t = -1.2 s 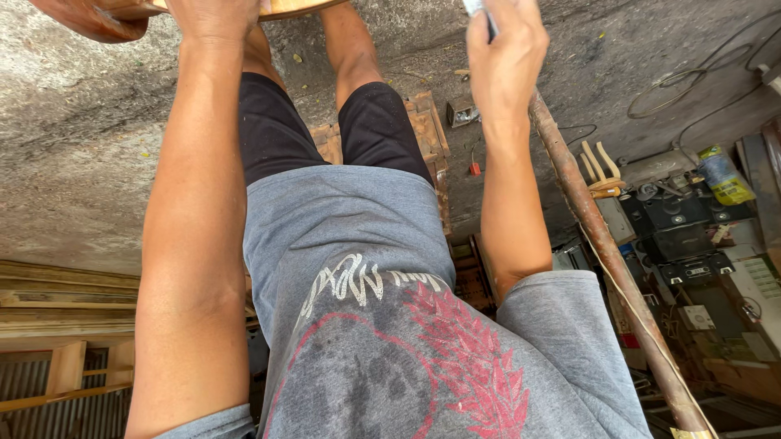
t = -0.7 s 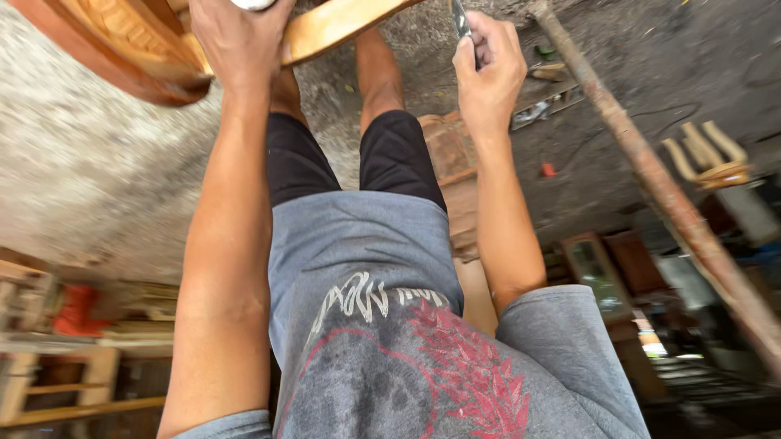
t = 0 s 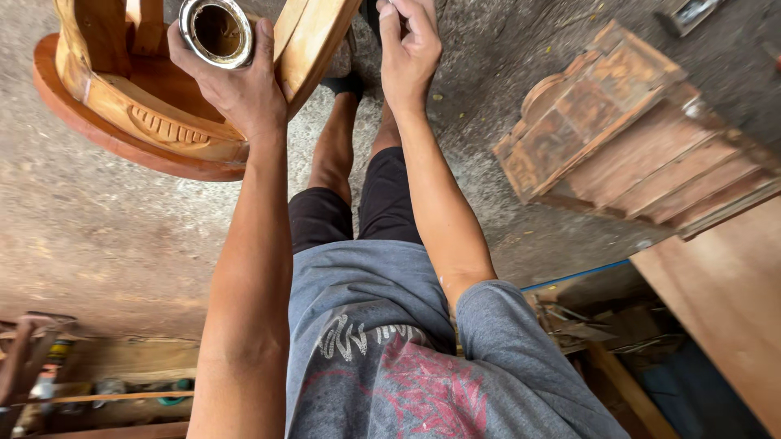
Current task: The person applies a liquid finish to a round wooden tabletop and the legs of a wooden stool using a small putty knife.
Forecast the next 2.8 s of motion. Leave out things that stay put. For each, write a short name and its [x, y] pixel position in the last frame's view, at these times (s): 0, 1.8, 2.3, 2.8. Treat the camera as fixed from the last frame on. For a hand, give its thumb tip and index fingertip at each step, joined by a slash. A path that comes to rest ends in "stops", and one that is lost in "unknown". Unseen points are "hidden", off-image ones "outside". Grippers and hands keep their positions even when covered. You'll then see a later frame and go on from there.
small open tin can of finish: [217, 32] [227, 19] [232, 26] [232, 25]
left hand: [268, 25]/[179, 21] [276, 18]/[189, 11] [282, 17]/[189, 11] [281, 12]/[186, 7]
right hand: [386, 13]/outside [389, 5]/[401, 20] unknown

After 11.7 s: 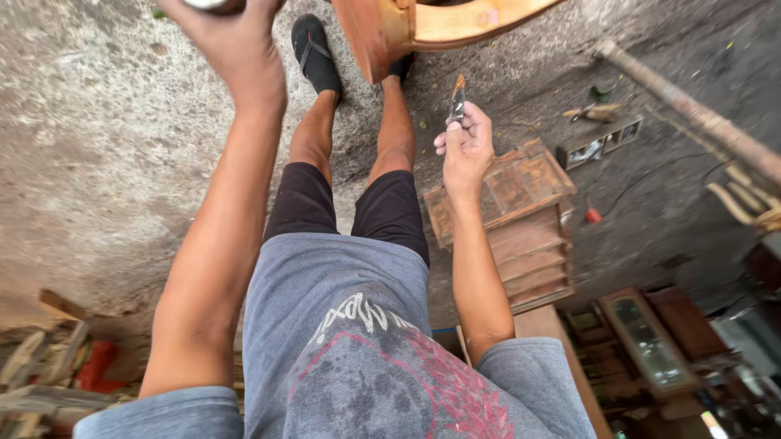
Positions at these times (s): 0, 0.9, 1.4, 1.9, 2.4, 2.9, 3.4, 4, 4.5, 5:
small open tin can of finish: hidden [258, 106] [328, 145] [287, 123] [288, 94] [290, 88] [294, 92] [252, 131] [312, 135] [259, 109]
small putty knife: [456, 102] [441, 81] [399, 118] [324, 23] outside hidden hidden [399, 104] [390, 62] [379, 44]
round-topped carved wooden stool: [403, 24] [403, 24] [361, 20] [345, 17] [349, 10] [336, 8] [318, 16] [295, 32] [303, 35] [282, 26]
right hand: [452, 126]/[461, 106] [440, 100]/[438, 96] [402, 125]/[399, 127] [349, 43]/[334, 19] [314, 8]/outside outside outside [398, 104]/[394, 103] [392, 72]/[385, 68] [381, 60]/[373, 57]

